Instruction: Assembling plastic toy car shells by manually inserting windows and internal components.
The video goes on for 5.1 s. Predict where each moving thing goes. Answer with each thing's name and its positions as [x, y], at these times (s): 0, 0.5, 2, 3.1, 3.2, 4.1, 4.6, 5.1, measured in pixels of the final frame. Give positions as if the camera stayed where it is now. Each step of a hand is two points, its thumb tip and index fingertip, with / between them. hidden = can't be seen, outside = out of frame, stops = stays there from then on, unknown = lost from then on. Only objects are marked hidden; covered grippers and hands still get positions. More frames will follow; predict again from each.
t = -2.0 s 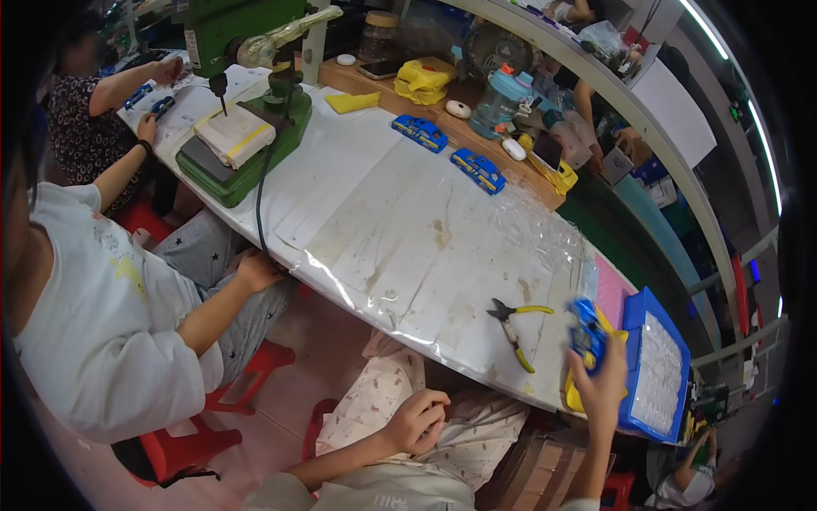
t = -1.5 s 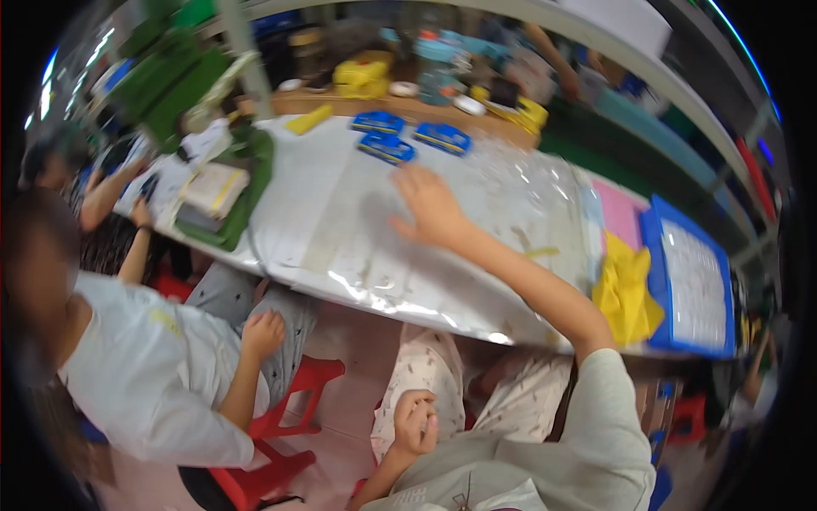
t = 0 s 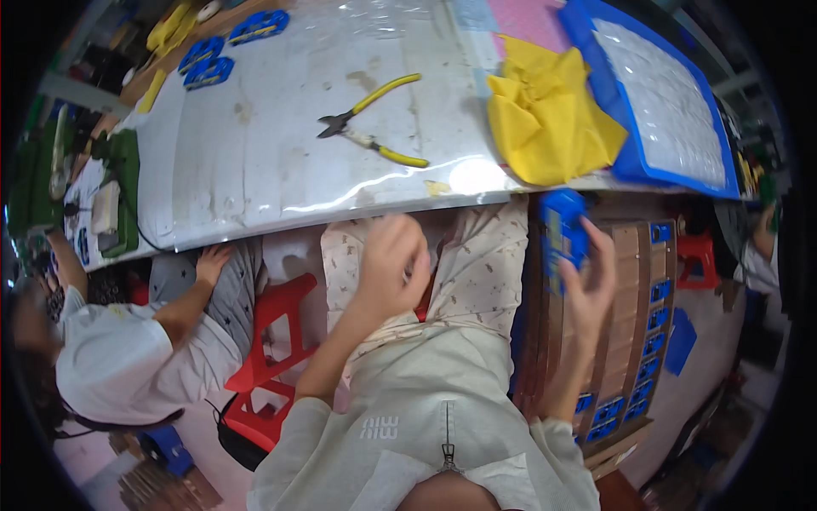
blue toy car shell: [563, 239] [429, 137] [414, 156] [414, 171] [422, 185] [442, 217] [429, 214] [436, 213]
clear plastic window insert: hidden hidden [432, 193] [420, 173] [429, 191] [448, 216] [436, 213] [441, 213]
left hand: [421, 255]/[416, 254] [359, 156]/[355, 160] [431, 239]/[443, 220] [412, 155]/[392, 139] [418, 167]/[403, 151] [436, 196]/[419, 180] [426, 194]/[410, 185] [443, 223]/[431, 200]
right hand: [578, 273]/[602, 239] [471, 183]/[496, 123] [425, 218]/[471, 166] [423, 221]/[465, 162] [438, 203]/[460, 158] [452, 203]/[448, 197] [447, 227]/[439, 203] [450, 225]/[442, 205]

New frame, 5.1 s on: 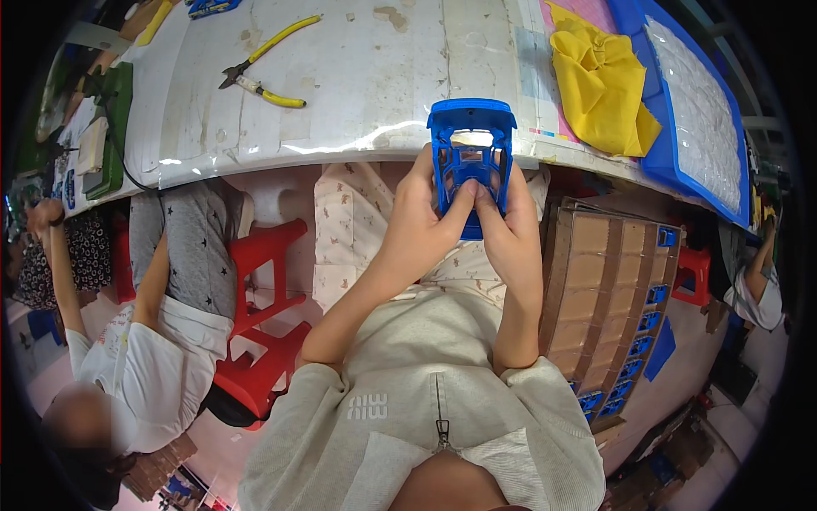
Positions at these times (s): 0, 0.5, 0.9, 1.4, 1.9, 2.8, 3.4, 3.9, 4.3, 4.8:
blue toy car shell: [471, 167] [465, 169] [474, 170] [462, 173] [434, 162] [153, 95] stops
blue toy car shell: hidden hidden hidden hidden [578, 386] [555, 377] [625, 334] [467, 92] stops
yellow cloth: [601, 84] [601, 84] [601, 84] [601, 84] [601, 84] [601, 84] [601, 84] [601, 84] [560, 73] [565, 20]
clear plastic window insert: [471, 169] [467, 170] [472, 170] [462, 173] [441, 166] hidden hidden hidden hidden hidden
left hand: [472, 180]/[462, 152] [471, 185]/[464, 151] [465, 197]/[456, 152] [469, 187]/[467, 162] [455, 193]/[433, 155] [238, 11]/outside [424, 17]/outside outside outside outside
right hand: [479, 184]/[474, 161] [477, 187]/[472, 161] [473, 188]/[470, 161] [468, 194]/[467, 156] [450, 190]/[456, 157] [556, 374]/[567, 380] [613, 330]/[645, 328] [519, 61]/[560, 38] [548, 88]/[554, 64] [576, 22]/[586, 5]

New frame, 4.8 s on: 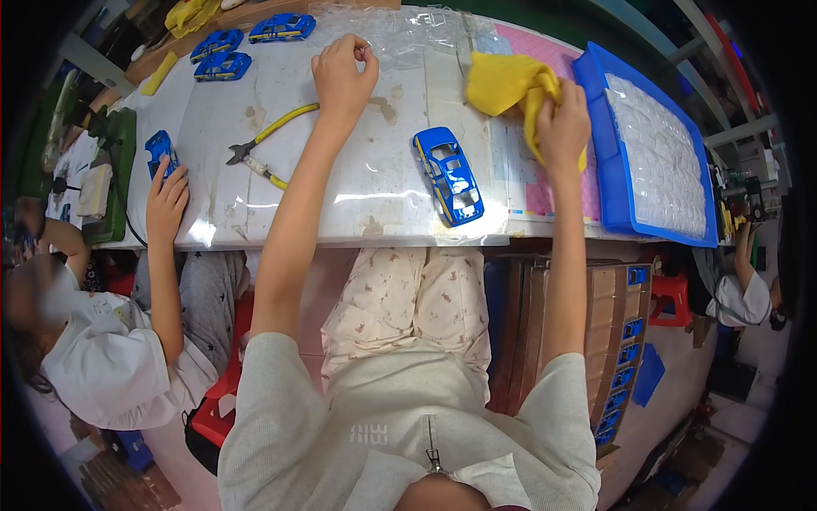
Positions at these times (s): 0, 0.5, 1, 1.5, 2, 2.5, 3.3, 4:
blue toy car shell: [448, 176] [445, 169] [444, 199] [440, 210] [513, 202] [498, 223] [496, 239] [510, 236]
yellow cloth: [530, 100] [544, 117] stops
clear plastic window insert: [370, 60] [387, 156] [381, 163] [381, 163] [381, 163] [381, 163] [381, 163] hidden
left hand: [367, 54]/[365, 51] [353, 162]/[352, 158] [459, 256]/[383, 164] [436, 228]/[380, 169] [364, 211]/[362, 185] [378, 213]/[380, 204] [394, 223]/[396, 191] [423, 216]/[423, 201]
right hand: [539, 101]/[548, 82] [437, 192]/[472, 161] [434, 241]/[490, 182] [434, 248]/[486, 190] [530, 221]/[520, 187] [533, 234]/[487, 212] [528, 246]/[485, 228] [535, 244]/[504, 221]

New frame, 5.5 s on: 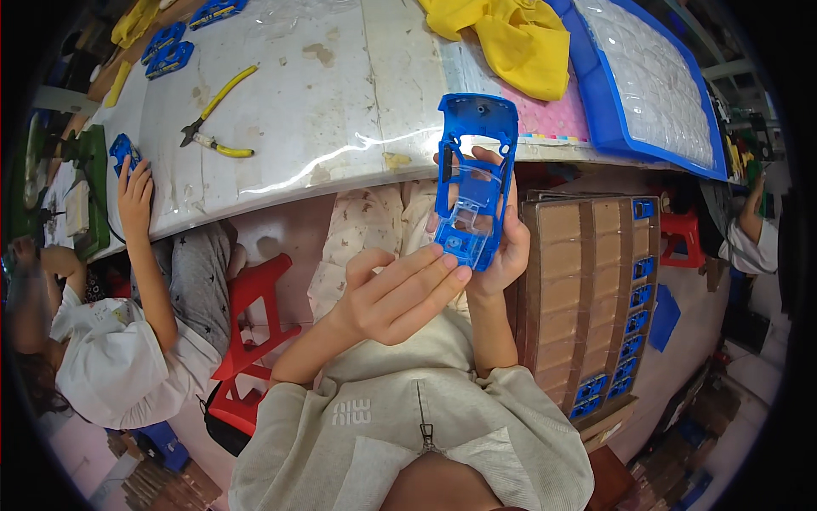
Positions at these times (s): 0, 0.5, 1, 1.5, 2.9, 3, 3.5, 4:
blue toy car shell: [474, 180] [477, 181] [450, 188] [428, 197] [431, 200] [430, 199] [430, 192] [424, 186]
clear plastic window insert: [472, 210] [476, 207] [457, 198] [437, 205] [432, 207] [432, 206] [431, 199] [431, 190]
left hand: [444, 280]/[461, 271] [448, 277]/[468, 271] [451, 256]/[459, 231] [424, 184]/[414, 168] [420, 188]/[412, 172] [424, 186]/[413, 173] [417, 177]/[409, 163] [411, 168]/[396, 158]
right hand: [512, 203]/[479, 151] [516, 207]/[481, 151] [498, 215]/[472, 154] [459, 226]/[447, 164] [438, 185]/[442, 182] [438, 183]/[443, 181] [436, 188]/[438, 175] [436, 200]/[428, 174]

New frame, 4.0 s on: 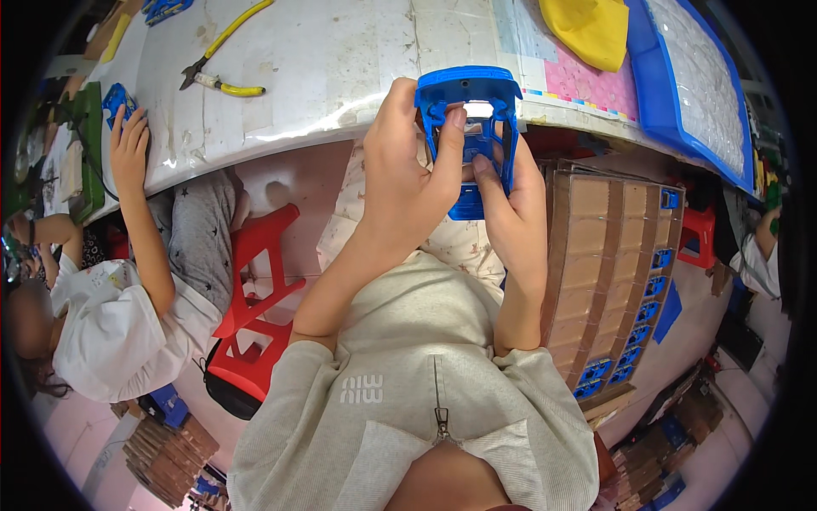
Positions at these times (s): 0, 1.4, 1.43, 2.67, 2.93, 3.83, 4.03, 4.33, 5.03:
blue toy car shell: [468, 142] [109, 110] stops
blue toy car shell: [661, 258] [661, 258] [661, 258] [440, 93] [445, 97] [439, 86] [431, 87] [458, 91] [557, 150]
yellow cloth: [586, 26] [586, 26] [586, 26] [586, 26] outside [563, 1] [574, 9] stops
yellow-handled cutting pliers: [217, 61] [226, 70] [228, 68] [237, 71] stops
left hand: [458, 119]/[439, 106] [225, 51]/[228, 46] [228, 51]/[233, 48] [432, 123]/[429, 56] [437, 123]/[418, 53] [427, 106]/[395, 38] [323, 17]/outside outside [418, 118]/[406, 73]
right hand: [480, 159]/[473, 129] [638, 251]/[641, 248] [646, 261]/[650, 258] [470, 79]/[521, 55] outside outside [460, 114]/[455, 28] [464, 123]/[499, 70] [597, 175]/[546, 130]

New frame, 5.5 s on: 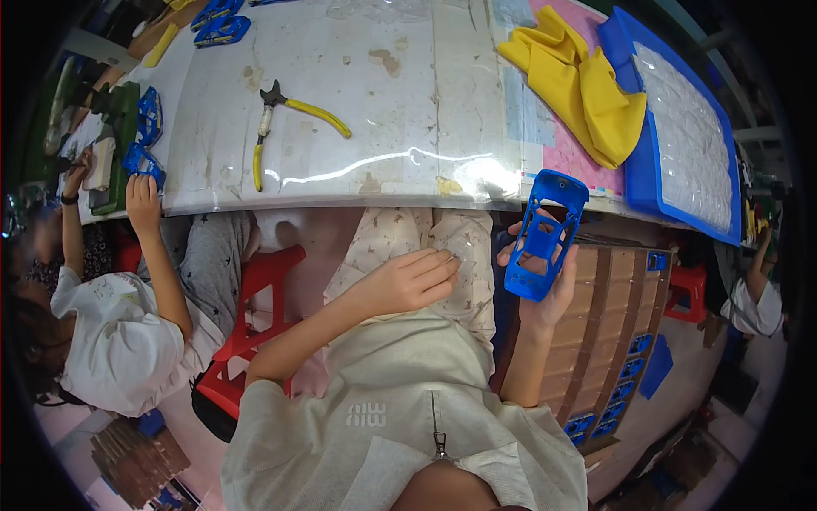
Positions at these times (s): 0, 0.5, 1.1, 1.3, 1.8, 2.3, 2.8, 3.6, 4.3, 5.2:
blue toy car shell: [545, 235] [542, 241] [522, 243] [521, 245] [506, 246] [489, 248] [486, 245] [477, 231] [417, 208] [226, 103]
clear plastic window insert: [457, 262] [465, 271] [511, 256] [511, 261] [504, 250] [491, 249] [487, 244] [481, 233] [420, 211] [227, 101]
left hand: [438, 283]/[449, 276] [446, 293]/[459, 279] [484, 308]/[496, 305] [487, 304]/[500, 297] [498, 297]/[502, 260] [484, 229]/[470, 203] [482, 230]/[468, 203] [474, 211]/[458, 193] [435, 222]/[396, 167] [238, 97]/[201, 85]
right hand: [581, 245]/[537, 209] [582, 248]/[541, 210] [559, 248]/[523, 220] [558, 251]/[526, 214] [544, 253]/[513, 211] [507, 255]/[501, 226] [498, 230]/[496, 225] [484, 245]/[483, 232] [465, 272]/[483, 238] [653, 266]/[660, 265]

